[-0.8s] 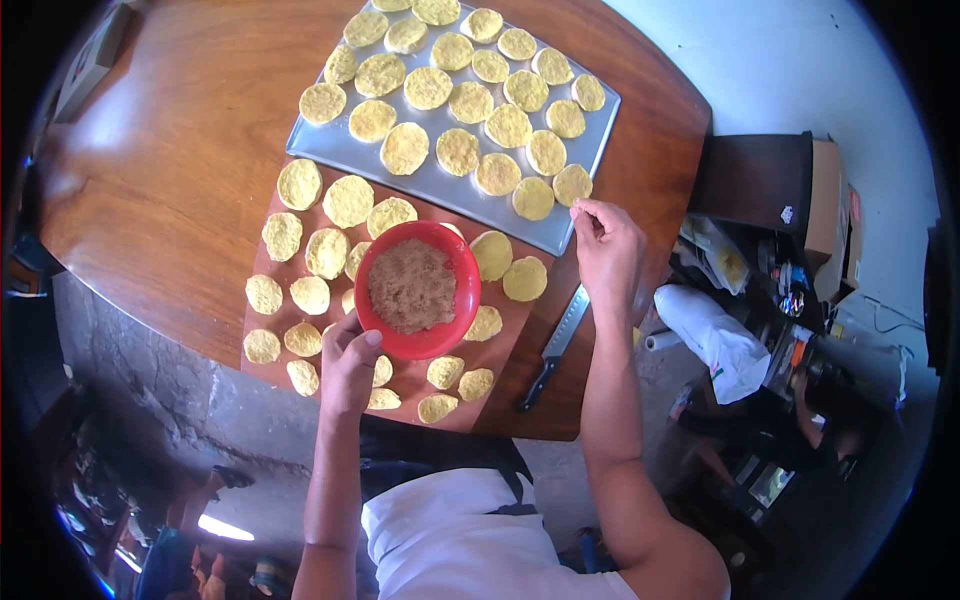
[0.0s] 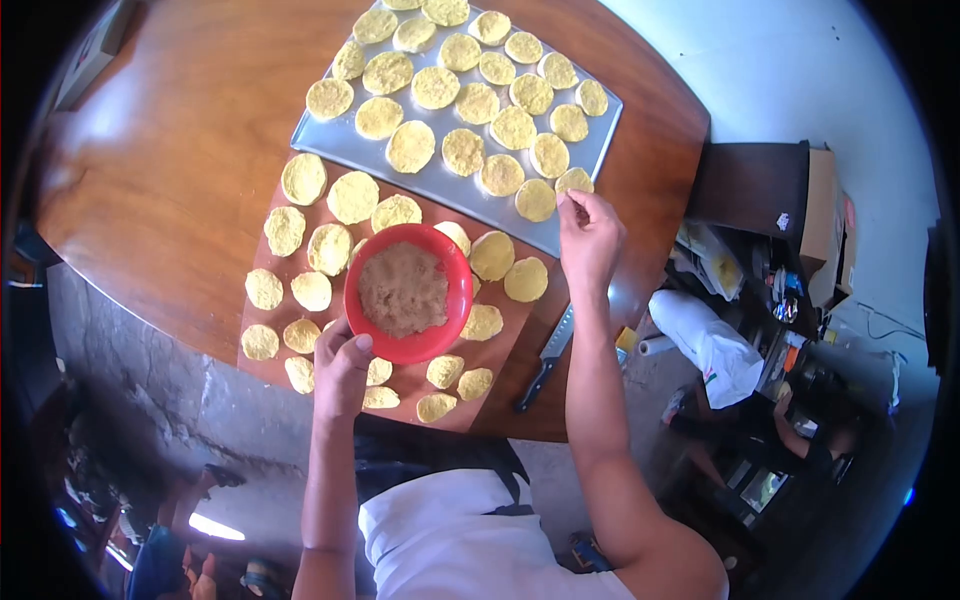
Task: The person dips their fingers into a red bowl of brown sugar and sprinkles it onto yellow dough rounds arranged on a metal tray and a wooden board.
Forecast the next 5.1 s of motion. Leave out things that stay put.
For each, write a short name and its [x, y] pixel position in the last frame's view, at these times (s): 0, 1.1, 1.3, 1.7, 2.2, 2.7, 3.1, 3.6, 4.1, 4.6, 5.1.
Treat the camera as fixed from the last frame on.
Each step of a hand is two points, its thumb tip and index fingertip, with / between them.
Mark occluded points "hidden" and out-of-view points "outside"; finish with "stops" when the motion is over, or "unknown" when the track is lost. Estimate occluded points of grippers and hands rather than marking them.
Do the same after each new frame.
red bowl of brown sugar: [408, 292] [412, 295] [419, 297] [419, 292] [449, 280] [445, 286] [410, 306] [404, 317] stops
left hand: [363, 339]/[375, 301] [367, 340]/[381, 307] [373, 339]/[387, 310] [374, 337]/[389, 309] [414, 322]/[421, 288] [402, 326]/[413, 297] [371, 349]/[383, 320] [365, 363]/[377, 331] stops
right hand: [563, 200]/[570, 189] [538, 242]/[552, 211] [532, 238]/[547, 210] [523, 229]/[539, 199] [474, 300]/[473, 291] [558, 196]/[557, 195] [546, 192]/[541, 186] [535, 218]/[545, 192] [544, 217]/[557, 191] [532, 225]/[549, 197] [543, 229]/[563, 203]

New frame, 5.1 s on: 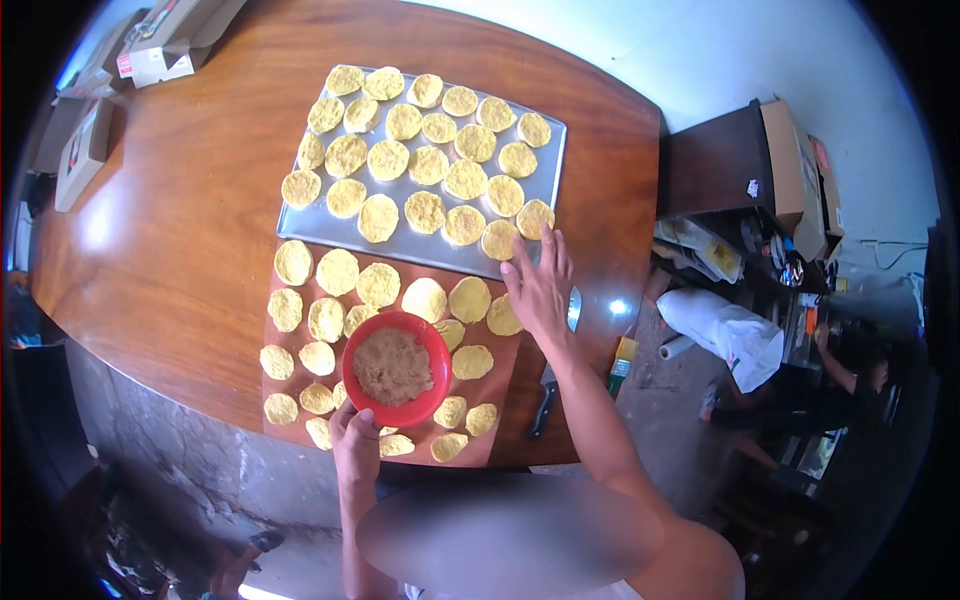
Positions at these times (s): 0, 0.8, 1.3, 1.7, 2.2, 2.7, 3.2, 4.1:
red bowl of brown sugar: [396, 369] [384, 377] [425, 454] [358, 495] [294, 522] [289, 461] [270, 391] [186, 315]
left hand: [365, 412]/[374, 382] [354, 423]/[366, 397] [386, 491]/[395, 462] [318, 524]/[335, 493] [264, 538]/[280, 518] [255, 487]/[272, 469] [233, 416]/[257, 395] [161, 333]/[178, 326]
right hand: [510, 265]/[523, 237] [494, 262]/[504, 230] [454, 450]/[448, 434] [407, 542]/[403, 532] [325, 546]/[328, 536] [308, 471]/[314, 471] [263, 388]/[264, 382] [293, 259]/[293, 247]

